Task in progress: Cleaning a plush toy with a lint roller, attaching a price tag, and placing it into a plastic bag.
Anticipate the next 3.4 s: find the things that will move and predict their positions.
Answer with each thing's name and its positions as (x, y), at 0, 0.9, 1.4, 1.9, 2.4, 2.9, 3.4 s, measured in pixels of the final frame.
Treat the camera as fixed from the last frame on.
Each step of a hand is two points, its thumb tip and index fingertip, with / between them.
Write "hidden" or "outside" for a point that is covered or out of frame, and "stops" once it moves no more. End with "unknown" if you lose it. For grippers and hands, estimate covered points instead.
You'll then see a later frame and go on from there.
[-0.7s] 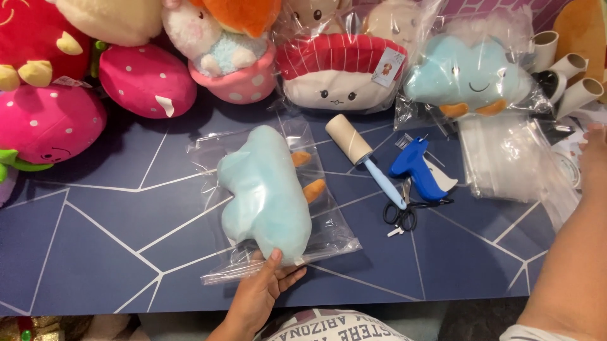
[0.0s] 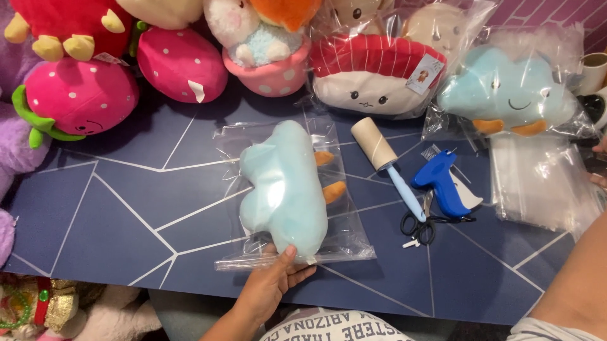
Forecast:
left hand: (291, 246)/(292, 232) (288, 244)/(292, 230) (290, 241)/(295, 224) (292, 237)/(304, 236) (291, 238)/(306, 234) (291, 240)/(296, 230) (299, 259)/(299, 247)

